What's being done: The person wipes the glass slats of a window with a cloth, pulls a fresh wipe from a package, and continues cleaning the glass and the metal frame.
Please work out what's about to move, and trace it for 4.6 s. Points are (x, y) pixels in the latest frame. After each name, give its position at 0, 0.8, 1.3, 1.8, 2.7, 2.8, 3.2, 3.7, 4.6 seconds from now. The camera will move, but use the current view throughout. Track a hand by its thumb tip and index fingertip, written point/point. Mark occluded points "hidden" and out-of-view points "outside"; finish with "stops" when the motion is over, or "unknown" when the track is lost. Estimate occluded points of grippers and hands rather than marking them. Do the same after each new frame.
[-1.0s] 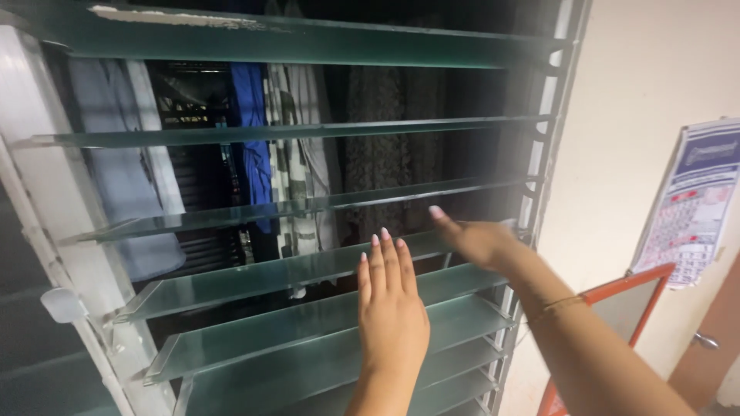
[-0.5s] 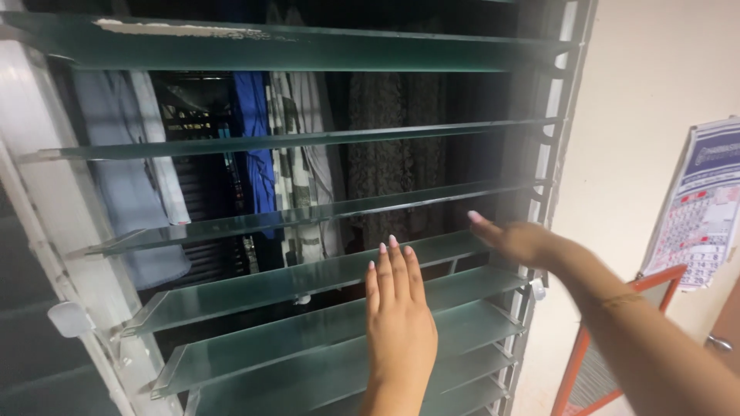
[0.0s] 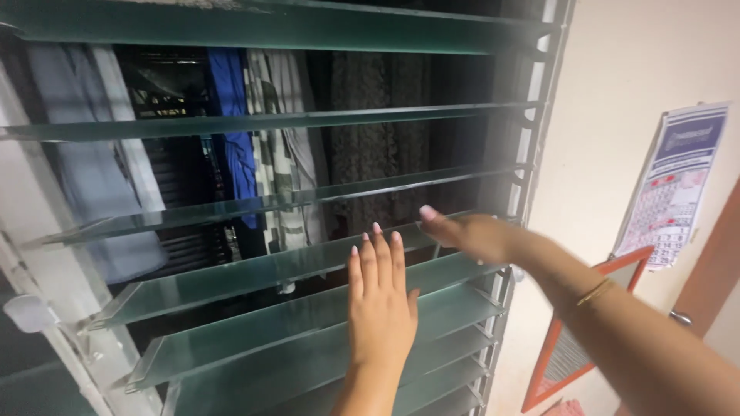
white cleaning wipe: hidden (438, 238) (425, 229) (429, 221) (399, 238) (424, 250) (407, 231) (420, 253) (407, 239)
left hand: (414, 290)/(390, 233) (418, 336)/(398, 240) (419, 335)/(398, 240) (406, 303)/(389, 238) (370, 298)/(352, 240) (371, 298)/(351, 241) (367, 294)/(351, 240) (367, 293)/(346, 240) (338, 288)/(285, 239)
right hand: (427, 215)/(431, 229) (429, 224)/(432, 228) (415, 211)/(433, 218) (417, 206)/(434, 215) (393, 222)/(398, 224) (414, 226)/(409, 231) (401, 226)/(405, 229) (412, 234)/(397, 226) (391, 220)/(389, 226)

